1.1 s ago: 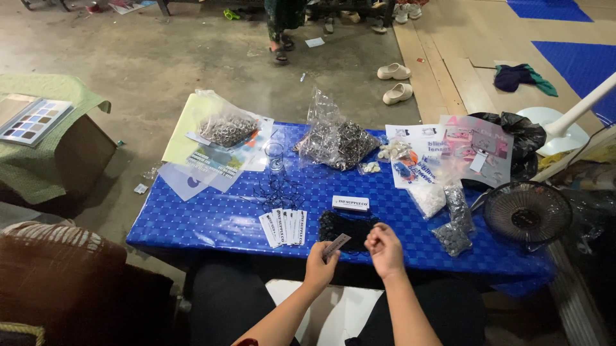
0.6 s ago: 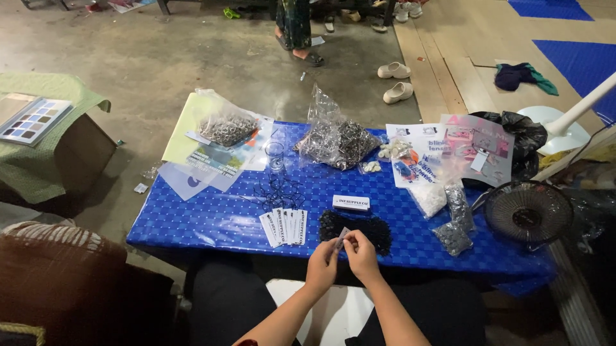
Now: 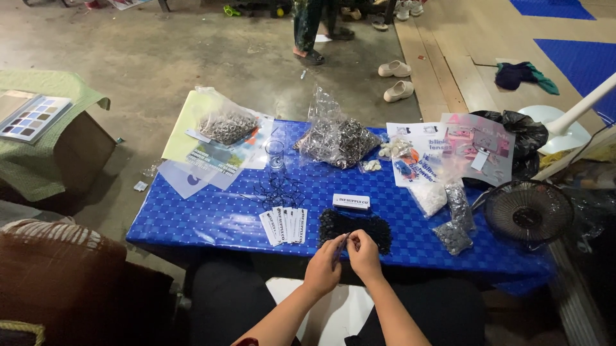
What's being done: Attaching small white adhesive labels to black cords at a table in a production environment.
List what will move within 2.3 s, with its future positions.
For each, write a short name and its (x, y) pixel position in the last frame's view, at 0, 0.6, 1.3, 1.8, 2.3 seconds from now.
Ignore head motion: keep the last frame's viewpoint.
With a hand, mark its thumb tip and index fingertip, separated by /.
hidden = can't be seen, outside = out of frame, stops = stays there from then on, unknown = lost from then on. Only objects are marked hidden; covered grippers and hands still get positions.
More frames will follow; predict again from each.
left hand: (336, 263)/(345, 235) (338, 267)/(348, 238) (335, 267)/(347, 239) (333, 264)/(345, 238) (338, 262)/(345, 254)
right hand: (350, 240)/(349, 243) (351, 241)/(350, 245) (349, 241)/(347, 237) (345, 243)/(347, 241) (365, 232)/(366, 230)

